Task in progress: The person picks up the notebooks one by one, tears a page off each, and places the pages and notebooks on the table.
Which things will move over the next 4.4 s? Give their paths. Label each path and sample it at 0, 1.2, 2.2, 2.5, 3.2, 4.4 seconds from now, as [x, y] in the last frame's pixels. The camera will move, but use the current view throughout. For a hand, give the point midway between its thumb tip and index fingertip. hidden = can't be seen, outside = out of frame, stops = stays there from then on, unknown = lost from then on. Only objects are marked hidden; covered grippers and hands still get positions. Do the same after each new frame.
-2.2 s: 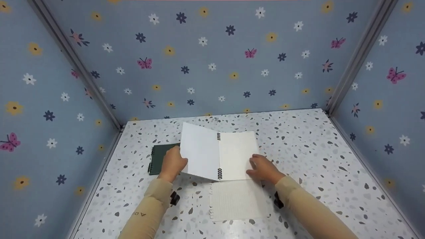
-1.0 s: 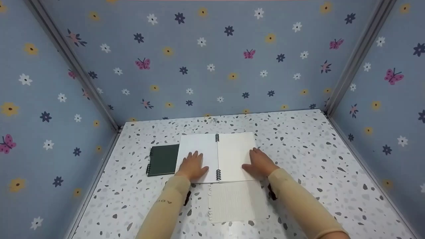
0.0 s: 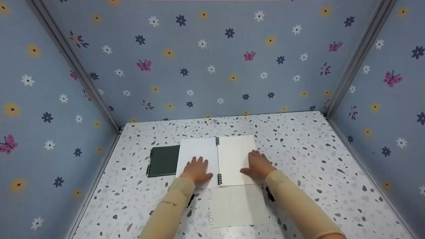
right hand: [240, 158] [240, 160] [241, 155] [240, 156] [248, 147] [250, 151]

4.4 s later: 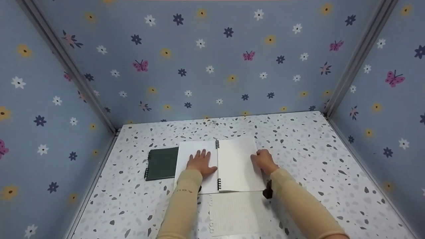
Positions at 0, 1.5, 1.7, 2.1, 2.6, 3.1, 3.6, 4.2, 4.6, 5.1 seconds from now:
white notebook page: [240, 164] [240, 164] [240, 164] [241, 165] [241, 164] [243, 165] [251, 165] [270, 156] [294, 152] [307, 164]
right hand: [250, 152] [249, 156] [250, 160] [248, 167] [253, 166] [252, 166] [259, 166] [281, 157] [308, 154] [322, 165]

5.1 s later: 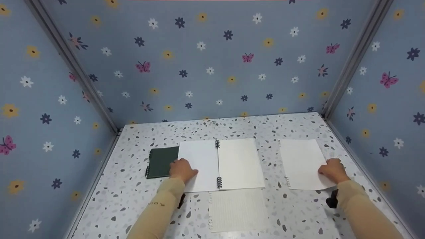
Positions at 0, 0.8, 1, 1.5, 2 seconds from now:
large white spiral notebook: [218, 165] [219, 165] [219, 164] [222, 164] [230, 163]
left hand: [185, 164] [180, 162] [176, 157] [184, 144] [204, 137]
right hand: [319, 164] [317, 164] [307, 154] [272, 145] [242, 142]

